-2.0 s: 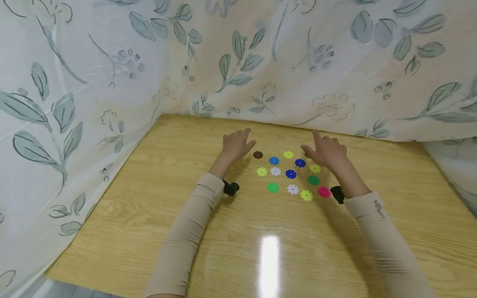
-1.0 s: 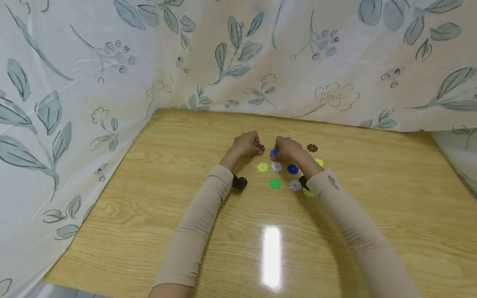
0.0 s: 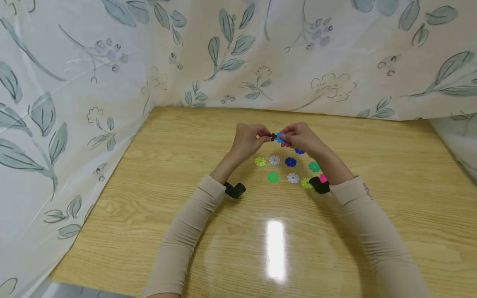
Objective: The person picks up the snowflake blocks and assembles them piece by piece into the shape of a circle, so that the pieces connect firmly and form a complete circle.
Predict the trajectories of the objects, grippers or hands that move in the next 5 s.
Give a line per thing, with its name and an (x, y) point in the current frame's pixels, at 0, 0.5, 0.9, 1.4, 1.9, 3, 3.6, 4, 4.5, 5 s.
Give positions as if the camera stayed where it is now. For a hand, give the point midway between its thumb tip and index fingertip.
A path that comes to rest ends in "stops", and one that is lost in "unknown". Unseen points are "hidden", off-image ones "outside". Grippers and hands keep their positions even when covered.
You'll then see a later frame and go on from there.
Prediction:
brown snowflake block: (272, 137) (270, 138) (262, 142) (250, 140) (251, 140) hidden hidden hidden (243, 153) (249, 154)
light blue snowflake block: (280, 137) (277, 139) (269, 142) (257, 140) (258, 139) (262, 140) hidden hidden hidden (255, 146)
white snowflake block: (274, 160) (274, 160) (274, 160) (272, 159) (279, 141) (270, 138) (261, 139) (251, 136) (253, 139) (260, 139)
yellow snowflake block: (260, 161) (260, 161) (260, 161) (260, 161) (260, 161) (260, 161) (260, 161) (260, 161) (264, 154) (269, 139)
left hand: (273, 138) (272, 139) (273, 141) (260, 141) (262, 139) (266, 141) (262, 140) (252, 136) (253, 139) (261, 141)
right hand: (282, 136) (277, 136) (271, 138) (274, 157) (277, 146) (273, 138) (264, 138) (263, 157) (265, 152) (271, 137)

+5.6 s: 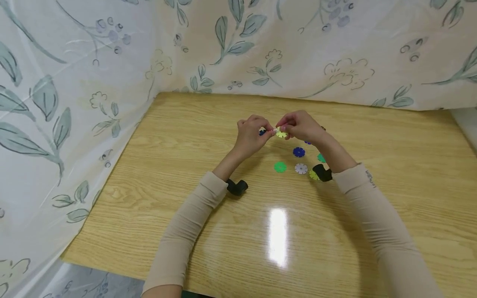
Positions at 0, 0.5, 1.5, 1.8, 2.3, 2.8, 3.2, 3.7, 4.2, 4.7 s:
brown snowflake block: (259, 148) (260, 151) (265, 163) (266, 163) (270, 161) (270, 161) (267, 163) (272, 165) (274, 169) (275, 169)
light blue snowflake block: (262, 131) (265, 143) (263, 153) (264, 153) (267, 151) (267, 152) (265, 153) (268, 156) (268, 163) (268, 162)
white snowflake block: (273, 131) (272, 137) (268, 146) (268, 146) (271, 144) (271, 144) (269, 145) (270, 150) (268, 155) (267, 154)
yellow snowflake block: (281, 132) (280, 136) (275, 139) (275, 139) (276, 136) (276, 137) (274, 139) (274, 141) (268, 146) (268, 146)
dark blue snowflake block: (299, 152) (299, 152) (294, 150) (285, 140) (284, 135) (282, 134) (281, 136) (281, 136) (273, 137) (274, 137)
right hand: (281, 128) (282, 129) (296, 150) (291, 139) (288, 135) (285, 135) (286, 136) (284, 132) (285, 149) (287, 162)

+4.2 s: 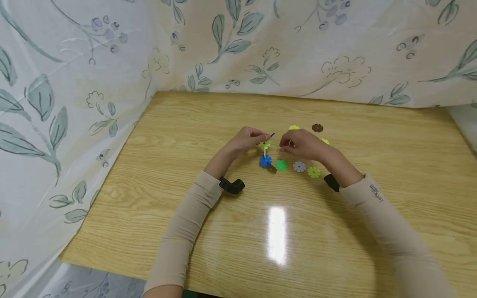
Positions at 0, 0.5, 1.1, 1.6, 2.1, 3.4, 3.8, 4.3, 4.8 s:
brown snowflake block: (272, 167) (273, 168) (271, 168) (267, 168) (280, 174) (275, 174) (276, 173) (271, 174) (273, 176)
bright green snowflake block: (281, 165) (283, 159) (283, 134) (283, 134) (281, 137) stops
white snowflake block: (299, 166) (299, 166) (299, 166) (299, 166) (299, 166) (290, 139) (288, 134) stops
right hand: (282, 148) (285, 161) (283, 130) (283, 130) (281, 133) (293, 140) (290, 135) stops

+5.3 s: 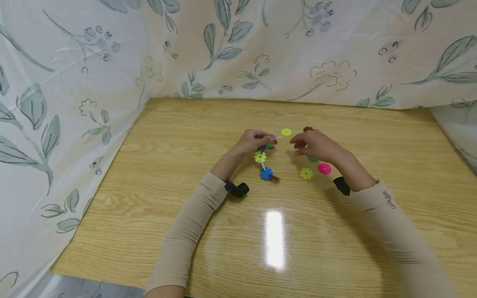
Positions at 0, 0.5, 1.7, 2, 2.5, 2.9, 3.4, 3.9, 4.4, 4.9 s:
brown snowflake block: (275, 179) (283, 176) (274, 179) (278, 180) (279, 175) (280, 179) (282, 178) (285, 178) (289, 172) (290, 172)
light blue snowflake block: (266, 174) (274, 173) (266, 174) (269, 177) (270, 175) (271, 177) (272, 177) (275, 177) (280, 176) (280, 176)
white snowflake block: (263, 166) (268, 166) (263, 166) (264, 170) (264, 169) (265, 172) (266, 171) (269, 172) stops
yellow snowflake block: (260, 156) (264, 158) (260, 157) (259, 163) (258, 163) (259, 164) (260, 164) (262, 166) stops
dark blue snowflake block: (263, 149) (266, 149) (263, 150) (261, 154) (258, 154) (259, 156) (260, 155) (262, 157) stops
bright green snowflake block: (268, 143) (271, 144) (268, 142) (264, 146) (260, 147) (260, 148) (261, 147) (262, 149) stops
white snowflake block: (277, 138) (278, 136) (275, 140) (272, 141) (266, 140) (266, 141) (267, 140) (268, 143) (263, 144) (263, 144)
yellow snowflake block: (306, 173) (304, 170) (284, 137) (279, 138) (273, 136) (273, 137) (274, 136) (273, 137) (270, 140) (267, 134)
dark blue snowflake block: hidden (299, 140) hidden hidden (297, 140) (298, 142) (284, 134) (282, 135) (276, 137) (277, 136)
right hand: (295, 150) (306, 171) (286, 133) (283, 131) (299, 140) (299, 144) (285, 135) (283, 138) (286, 131) (287, 134)

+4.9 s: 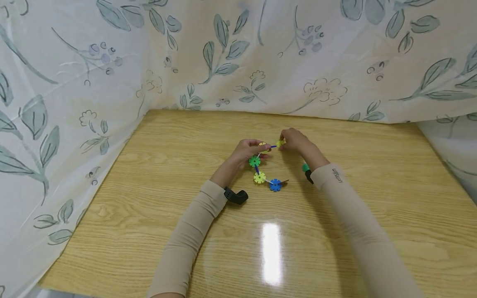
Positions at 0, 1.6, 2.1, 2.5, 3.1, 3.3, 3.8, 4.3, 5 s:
light blue snowflake block: (276, 185) (277, 185) (285, 189) stops
white snowflake block: (268, 182) (268, 182) (276, 188) stops
yellow snowflake block: (259, 177) (260, 179) (267, 187) stops
dark blue snowflake block: (257, 170) (257, 171) (261, 180) stops
bright green snowflake block: (255, 161) (254, 163) (256, 174) stops
white snowflake block: (259, 154) (257, 157) (258, 166) stops
yellow snowflake block: (262, 145) (262, 149) (260, 158) stops
dark blue snowflake block: (272, 147) (271, 148) (266, 153) (264, 154) stops
yellow snowflake block: (280, 144) (278, 148) (274, 150) (271, 151) stops
brown snowflake block: hidden hidden hidden (302, 142) (299, 144) (298, 145) (292, 146) (279, 148) (276, 150)
right hand: (283, 144) (277, 144) (275, 143) (309, 139) (300, 145) (300, 146) (294, 146) (281, 150) (278, 153)

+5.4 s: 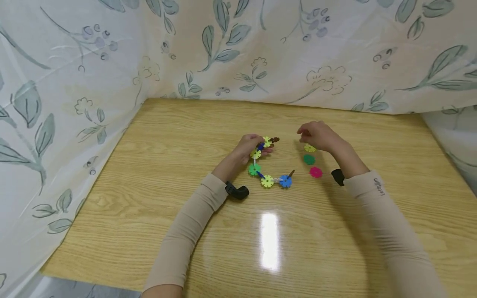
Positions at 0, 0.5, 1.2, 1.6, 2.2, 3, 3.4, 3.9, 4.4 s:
brown snowflake block: (291, 173) (301, 172) (301, 172) (301, 172) (300, 171) (302, 165) stops
light blue snowflake block: (285, 181) (295, 180) (295, 180) (296, 179) (295, 179) (302, 174) stops
white snowflake block: (277, 180) (286, 179) (286, 180) (287, 180) (286, 179) (296, 178) stops
yellow snowflake block: (268, 181) (277, 180) (277, 180) (278, 180) (277, 180) (288, 183) stops
dark blue snowflake block: (261, 175) (269, 174) (270, 175) (270, 175) (269, 175) (279, 181) stops
bright green snowflake block: (254, 169) (262, 170) (262, 171) (262, 171) (262, 171) (270, 181) stops
white snowflake block: (255, 161) (260, 161) (261, 163) (261, 162) (260, 163) (265, 175) stops
yellow snowflake block: (256, 154) (260, 154) (260, 155) (260, 155) (259, 154) (258, 168) stops
dark blue snowflake block: (261, 147) (263, 146) (263, 148) (263, 148) (262, 148) (259, 160) stops
yellow snowflake block: (267, 142) (269, 142) (267, 140) (268, 141) (267, 140) (262, 153) stops
brown snowflake block: (274, 140) (274, 136) (276, 138) (276, 139) (275, 140) (266, 146) stops
yellow snowflake block: (309, 147) (305, 147) (288, 138) (286, 138) (282, 139) (273, 141) stops
teal green snowflake block: (309, 160) (309, 160) (309, 160) (309, 160) (309, 160) (308, 158) (301, 151) (283, 142) (282, 141)
right hand: (301, 138) (310, 148) (293, 139) (290, 138) (287, 138) (310, 157) (303, 152) (288, 143) (284, 143)

